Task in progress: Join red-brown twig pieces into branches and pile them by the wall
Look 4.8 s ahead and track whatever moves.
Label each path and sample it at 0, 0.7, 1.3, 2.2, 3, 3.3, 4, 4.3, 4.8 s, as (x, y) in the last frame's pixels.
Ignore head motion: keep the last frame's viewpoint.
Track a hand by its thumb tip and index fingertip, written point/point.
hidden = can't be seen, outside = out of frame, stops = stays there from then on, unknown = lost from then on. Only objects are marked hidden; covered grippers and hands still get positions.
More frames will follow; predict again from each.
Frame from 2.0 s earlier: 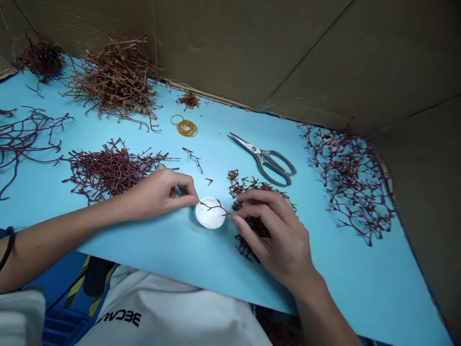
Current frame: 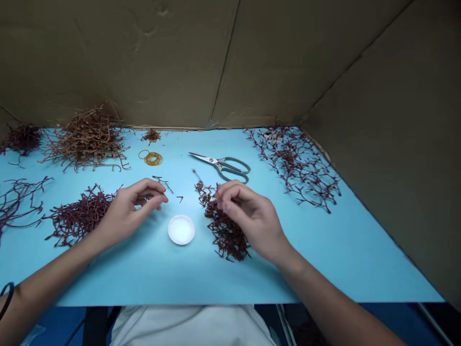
red-brown forked twig branch: (206, 186) (213, 171) (186, 184) (184, 190) (185, 193) (185, 193) (194, 191) (187, 197) (186, 192)
small V-shaped twig piece: (180, 198) (184, 196) (187, 200) (189, 203) (189, 205) (189, 207) hidden hidden hidden
left hand: (165, 197)/(166, 194) (185, 197)/(184, 199) (189, 195)/(183, 195) (189, 205)/(186, 199) (191, 206)/(187, 203) (190, 206)/(186, 205) (175, 194)/(171, 191) (170, 187)/(166, 187) (169, 186)/(167, 188)
right hand: (221, 198)/(224, 208) (221, 179)/(218, 191) (199, 198)/(200, 206) (196, 202)/(196, 209) (192, 207)/(195, 213) (191, 208)/(194, 214) (199, 199)/(202, 203) (196, 201)/(200, 203) (198, 198)/(199, 190)

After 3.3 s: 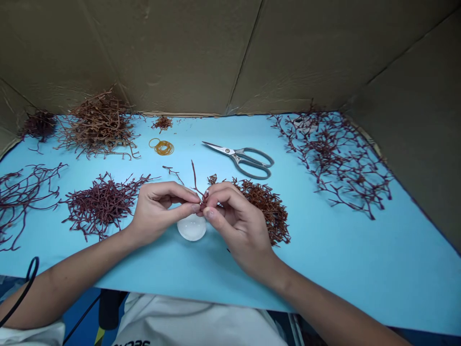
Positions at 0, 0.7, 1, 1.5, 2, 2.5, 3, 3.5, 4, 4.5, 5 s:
red-brown forked twig branch: (197, 189) (207, 186) (198, 193) (198, 188) (219, 172) (238, 169) (226, 175) (221, 177) (216, 180) (209, 186) (209, 187)
small red-brown twig piece: hidden hidden hidden hidden hidden (214, 178) (198, 184) (194, 189) (195, 184) (190, 182) (190, 186)
left hand: (203, 204)/(198, 202) (185, 190)/(181, 186) (180, 182)/(176, 181) (179, 181)/(177, 182) (194, 178)/(195, 175) (210, 183)/(213, 182) (191, 187)/(199, 186) (188, 191)/(194, 192) (191, 188)/(198, 188) (188, 178)/(185, 171) (190, 182)/(179, 171)
right hand: (203, 206)/(207, 214) (212, 197)/(215, 201) (209, 198)/(214, 200) (211, 194)/(213, 186) (226, 183)/(228, 189) (243, 180)/(249, 190) (232, 184)/(238, 191) (224, 185)/(232, 193) (222, 188)/(228, 195) (217, 193)/(220, 201) (214, 193)/(217, 201)

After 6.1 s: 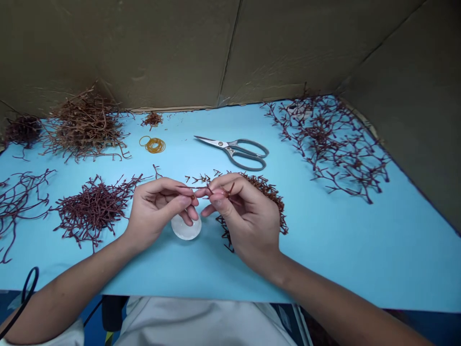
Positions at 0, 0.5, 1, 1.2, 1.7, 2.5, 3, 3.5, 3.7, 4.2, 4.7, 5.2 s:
red-brown forked twig branch: (207, 189) (203, 194) (202, 196) (200, 197) (199, 199) (198, 198) (199, 199) (197, 201) (198, 197) (210, 185) (207, 195) (200, 204)
left hand: (194, 198)/(192, 194) (198, 204)/(195, 196) (200, 206)/(195, 199) (201, 208)/(196, 201) (202, 207)/(195, 201) (199, 207)/(194, 201) (198, 208)/(195, 202) (201, 209)/(195, 204) (200, 205)/(197, 202) (183, 184)/(188, 177) (186, 181)/(189, 180) (187, 186)/(185, 185)
right hand: (211, 191)/(214, 203) (205, 198)/(209, 209) (202, 200)/(206, 211) (202, 202)/(206, 212) (203, 203)/(202, 211) (203, 201)/(202, 208) (203, 203)/(203, 212) (201, 204)/(201, 212) (200, 199)/(201, 204) (212, 184)/(214, 193) (210, 193)/(212, 199) (202, 203)/(203, 209)

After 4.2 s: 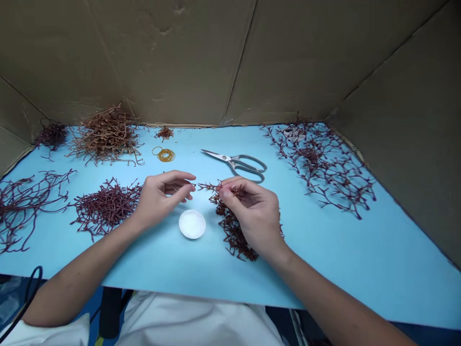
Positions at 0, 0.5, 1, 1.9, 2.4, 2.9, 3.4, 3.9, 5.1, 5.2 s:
red-brown forked twig branch: (218, 189) (215, 198) (208, 206) (210, 213) (209, 213) (213, 199) (207, 189) (218, 194) (254, 196) (252, 197)
small red-brown twig piece: (196, 186) (196, 187) (197, 189) (203, 207) (203, 212) hidden hidden hidden hidden hidden
left hand: (194, 189)/(197, 184) (193, 188)/(196, 188) (197, 190)/(195, 189) (203, 204)/(204, 205) (202, 208)/(204, 212) (196, 191)/(197, 194) (193, 186)/(193, 192) (201, 192)/(200, 198) (197, 188)/(197, 188) (199, 190)/(198, 190)
right hand: (219, 188)/(220, 196) (217, 197)/(219, 201) (209, 205)/(211, 210) (203, 211)/(207, 216) (199, 211)/(205, 217) (212, 197)/(215, 201) (207, 202)/(212, 181) (205, 203)/(208, 187) (230, 191)/(234, 194) (229, 191)/(233, 195)

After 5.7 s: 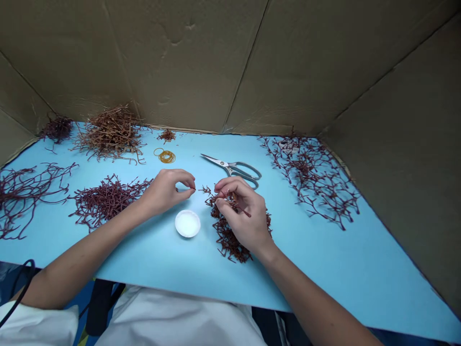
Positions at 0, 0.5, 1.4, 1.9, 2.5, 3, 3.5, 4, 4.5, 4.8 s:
red-brown forked twig branch: (232, 202) (228, 206) (228, 206) (225, 205) (227, 204) (226, 205) (226, 208) (223, 208) (222, 216) (218, 214)
small red-brown twig piece: (197, 189) (208, 200) (208, 203) (207, 204) (208, 202) (207, 201) (208, 200) hidden hidden hidden
left hand: (192, 189)/(196, 192) (205, 202)/(207, 205) (204, 201)/(209, 205) (205, 204)/(210, 209) (203, 204)/(207, 206) (203, 204)/(208, 206) (204, 204)/(209, 204) (206, 204)/(209, 199) (203, 206)/(208, 208) (203, 204)/(207, 206)
right hand: (218, 197)/(222, 200) (213, 202)/(216, 205) (208, 207)/(213, 209) (207, 208)/(210, 210) (208, 206)/(211, 209) (207, 203)/(212, 206) (209, 203)/(213, 207) (207, 204)/(212, 206) (206, 207)/(210, 208) (206, 208)/(208, 208)

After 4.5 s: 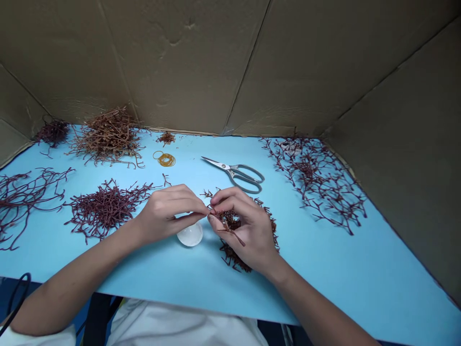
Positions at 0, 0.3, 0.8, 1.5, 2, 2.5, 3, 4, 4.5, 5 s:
red-brown forked twig branch: (225, 225) (222, 223) (226, 212) (380, 188) hidden hidden hidden hidden hidden hidden
left hand: (206, 214)/(211, 216) (205, 212)/(209, 214) (210, 204)/(210, 204) (358, 177)/(364, 179) (352, 157)/(356, 159) (201, 170)/(202, 180) (188, 178)/(191, 186) (184, 192)/(188, 189) (176, 181)/(178, 177) (181, 190)/(183, 185)
right hand: (208, 215)/(213, 216) (208, 216)/(211, 216) (217, 211)/(217, 200) (404, 202)/(386, 198) (350, 183)/(344, 182) (267, 179)/(262, 187) (277, 185)/(274, 196) unknown

